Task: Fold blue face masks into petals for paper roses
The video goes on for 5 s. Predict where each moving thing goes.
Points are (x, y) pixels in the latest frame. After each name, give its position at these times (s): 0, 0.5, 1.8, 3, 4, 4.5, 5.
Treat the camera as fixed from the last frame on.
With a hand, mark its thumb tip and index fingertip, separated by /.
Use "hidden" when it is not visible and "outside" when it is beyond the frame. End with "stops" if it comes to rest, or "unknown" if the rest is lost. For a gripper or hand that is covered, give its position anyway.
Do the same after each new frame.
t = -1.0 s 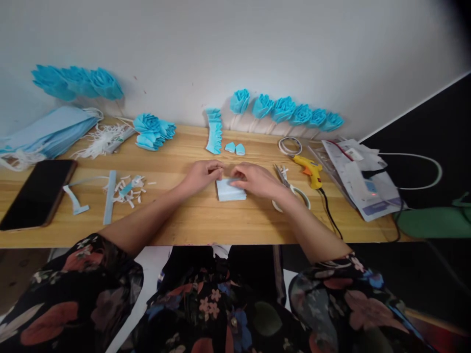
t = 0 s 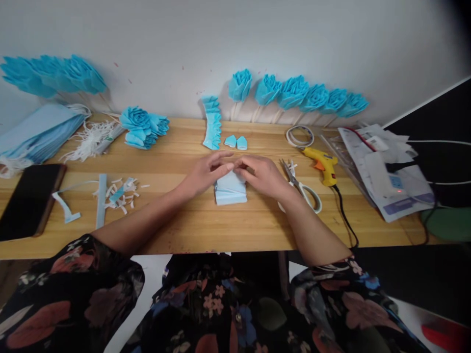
light blue face mask piece: (229, 176) (222, 156) (222, 157) (230, 153) (226, 155) (225, 153) (227, 156)
left hand: (235, 165)/(236, 155) (226, 159)/(228, 160) (227, 165)/(227, 152) (228, 161)/(225, 170) (229, 160)/(224, 172) (230, 161)/(225, 173) (230, 164)/(226, 176)
right hand: (238, 170)/(233, 172) (245, 159)/(237, 145) (235, 165)/(235, 146) (234, 167)/(229, 154) (232, 172)/(228, 175) (234, 166)/(233, 166) (235, 164)/(235, 158)

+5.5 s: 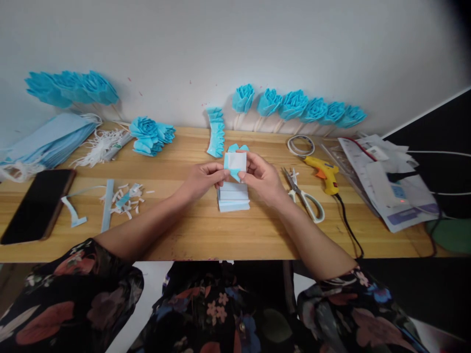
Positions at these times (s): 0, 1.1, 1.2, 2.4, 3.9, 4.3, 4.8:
light blue face mask piece: (235, 164) (236, 179) (236, 178) (233, 175) (237, 174) stops
right hand: (237, 174)/(235, 153) (236, 172)/(237, 171) (237, 172)/(238, 171) (234, 174)/(235, 179) (235, 173)/(242, 179) (239, 169)/(242, 179) (242, 165)/(245, 179)

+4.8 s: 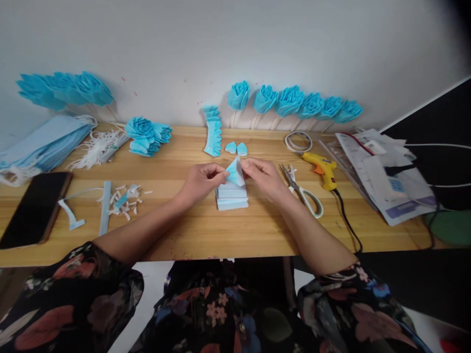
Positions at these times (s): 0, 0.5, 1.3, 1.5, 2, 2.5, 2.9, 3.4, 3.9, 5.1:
light blue face mask piece: (235, 173) (233, 172) (233, 172) (234, 171) (233, 171) (232, 173) (234, 175) (227, 163) (228, 164) (233, 176)
left hand: (230, 174)/(225, 182) (230, 175)/(225, 181) (230, 174)/(224, 181) (234, 177)/(226, 183) (231, 178)/(224, 184) (233, 177)/(226, 182) (235, 180)/(226, 184) (227, 166)/(217, 173) (230, 170)/(221, 176) (233, 181)/(224, 188)
right hand: (239, 163)/(243, 177) (234, 172)/(243, 180) (232, 174)/(244, 180) (234, 172)/(245, 179) (233, 172)/(244, 179) (231, 174)/(242, 181) (233, 170)/(240, 176) (237, 174)/(227, 167) (233, 174)/(233, 174) (232, 174)/(231, 171)

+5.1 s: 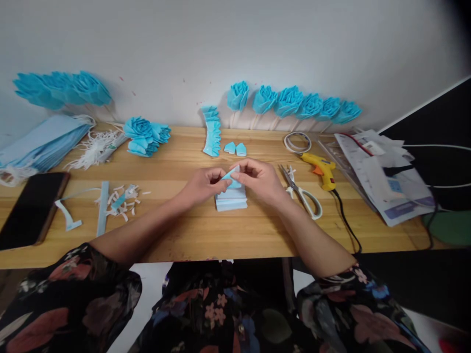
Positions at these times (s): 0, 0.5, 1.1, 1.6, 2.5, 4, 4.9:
left hand: (232, 182)/(223, 188) (233, 181)/(224, 186) (233, 175)/(226, 182) (231, 171)/(220, 179) (230, 174)/(221, 180) (231, 173)/(222, 181) (229, 177)/(224, 184)
right hand: (231, 175)/(230, 171) (236, 174)/(228, 175) (237, 173)/(225, 173) (236, 167)/(227, 160) (234, 169)/(226, 163) (232, 174)/(236, 171) (233, 173)/(236, 178)

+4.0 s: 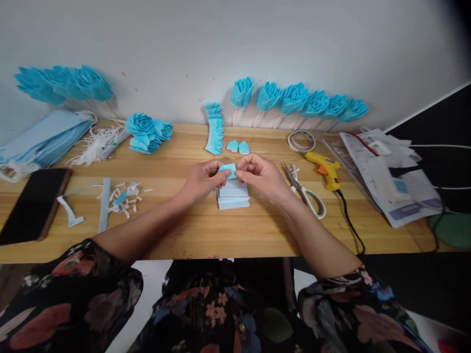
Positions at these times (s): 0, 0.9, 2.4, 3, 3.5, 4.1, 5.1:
right hand: (235, 173)/(239, 169) (236, 171)/(239, 177) (229, 179)/(237, 183) (235, 171)/(239, 177) (234, 171)/(236, 176) (302, 174)/(297, 174) (297, 171)/(294, 173)

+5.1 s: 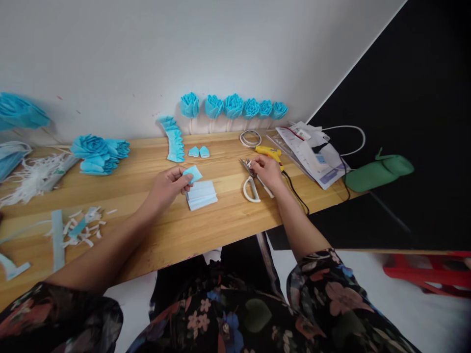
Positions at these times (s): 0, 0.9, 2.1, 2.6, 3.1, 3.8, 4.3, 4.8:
right hand: (252, 163)/(250, 165) (209, 177)/(199, 177) (209, 176)/(200, 170) (198, 174)/(193, 164) (207, 166)/(203, 161) (206, 179)/(200, 180) (207, 176)/(205, 180) (206, 181)/(203, 183)

